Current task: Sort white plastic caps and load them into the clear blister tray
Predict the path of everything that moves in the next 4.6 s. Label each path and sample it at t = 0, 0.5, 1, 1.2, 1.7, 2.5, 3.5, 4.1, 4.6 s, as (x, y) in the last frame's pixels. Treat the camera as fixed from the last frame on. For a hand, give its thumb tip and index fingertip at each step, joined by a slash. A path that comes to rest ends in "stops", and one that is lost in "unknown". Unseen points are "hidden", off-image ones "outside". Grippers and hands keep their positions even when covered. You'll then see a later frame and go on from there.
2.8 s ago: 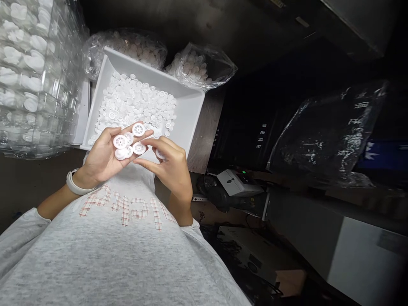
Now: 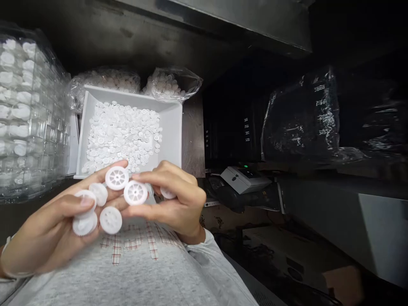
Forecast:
handful of white plastic caps: (105, 201) (107, 199) (108, 198) (109, 198) (113, 187) (113, 175) (119, 176) stops
a few white plastic caps: (168, 192) (188, 212) (201, 167) (198, 165) (172, 187) (164, 183) hidden hidden (157, 187)
right hand: (119, 213)/(134, 179) (120, 234)/(145, 192) (171, 156)/(174, 161) (178, 151)/(174, 146) (133, 194)/(142, 168) (143, 174)/(137, 171) (136, 184)/(133, 181) (121, 201)/(119, 195) (128, 180)/(139, 163)

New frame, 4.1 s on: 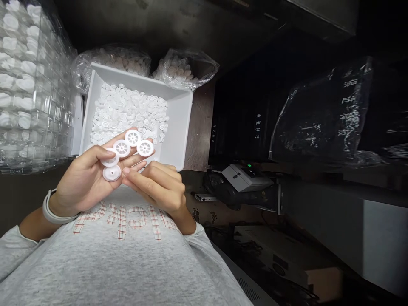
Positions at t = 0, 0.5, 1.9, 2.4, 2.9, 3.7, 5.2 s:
handful of white plastic caps: (124, 152) (126, 153) (115, 147) (117, 144) (123, 141) (122, 139) (124, 133)
a few white plastic caps: hidden (163, 166) hidden hidden (160, 154) (161, 157) hidden
left hand: (123, 153)/(129, 129) (123, 153)/(140, 129) (116, 157)/(128, 127) (115, 158)/(128, 122) (117, 158)/(130, 123) (118, 157)/(127, 123) (109, 125)/(130, 118)
right hand: (125, 178)/(124, 170) (133, 158)/(146, 140) (110, 173)/(116, 162) (115, 171)/(119, 165) (140, 142)/(142, 155) (156, 137)/(150, 153) unknown

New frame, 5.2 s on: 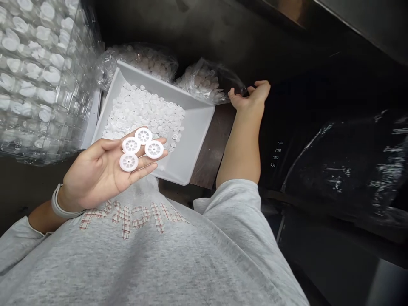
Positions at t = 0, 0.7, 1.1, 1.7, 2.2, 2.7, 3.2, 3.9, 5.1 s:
handful of white plastic caps: (139, 148) (137, 151) (137, 158) (140, 162) (140, 163) (141, 164) (140, 164) (144, 153) (77, 142)
left hand: (127, 140)/(147, 131) (122, 137)/(148, 135) (122, 144)/(149, 140) (128, 148)/(153, 140) (128, 149)/(154, 140) (128, 149)/(155, 141) (125, 147)/(152, 140) (119, 143)/(122, 118) (65, 118)/(70, 133)

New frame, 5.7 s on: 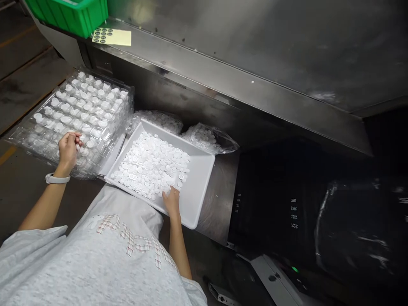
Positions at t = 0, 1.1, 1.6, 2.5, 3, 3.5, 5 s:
handful of white plastic caps: hidden hidden (149, 182) (147, 172) (148, 174) (146, 171) (148, 177)
right hand: (164, 191)/(170, 185) (137, 178)/(144, 173) (149, 171)/(148, 173) (143, 175)/(149, 162) (163, 174)/(167, 161) (149, 185)/(159, 179) (166, 179)/(167, 179)

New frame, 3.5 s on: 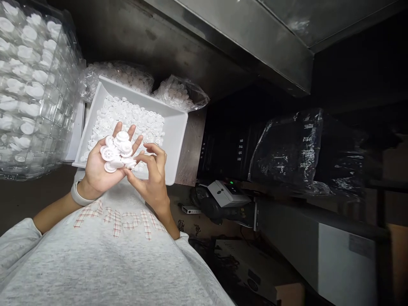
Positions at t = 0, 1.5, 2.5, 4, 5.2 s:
handful of white plastic caps: (118, 152) (122, 158) (117, 157) (122, 158) (123, 162)
left hand: (112, 136)/(119, 123) (114, 143)/(123, 130) (113, 141)/(123, 127) (117, 142)/(128, 130) (120, 146)/(134, 135)
right hand: (124, 169)/(134, 159) (142, 157)/(144, 155) (153, 156)/(150, 157) (143, 143)/(140, 146) (135, 142)/(138, 144)

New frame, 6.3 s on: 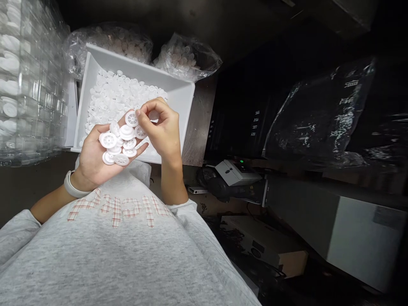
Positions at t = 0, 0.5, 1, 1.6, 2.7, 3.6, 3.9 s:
right hand: (133, 108)/(139, 118) (145, 113)/(147, 116) (135, 119)/(141, 121) (135, 129)/(139, 123) (128, 121)/(133, 126) (134, 113)/(134, 124) (142, 135)/(141, 130)

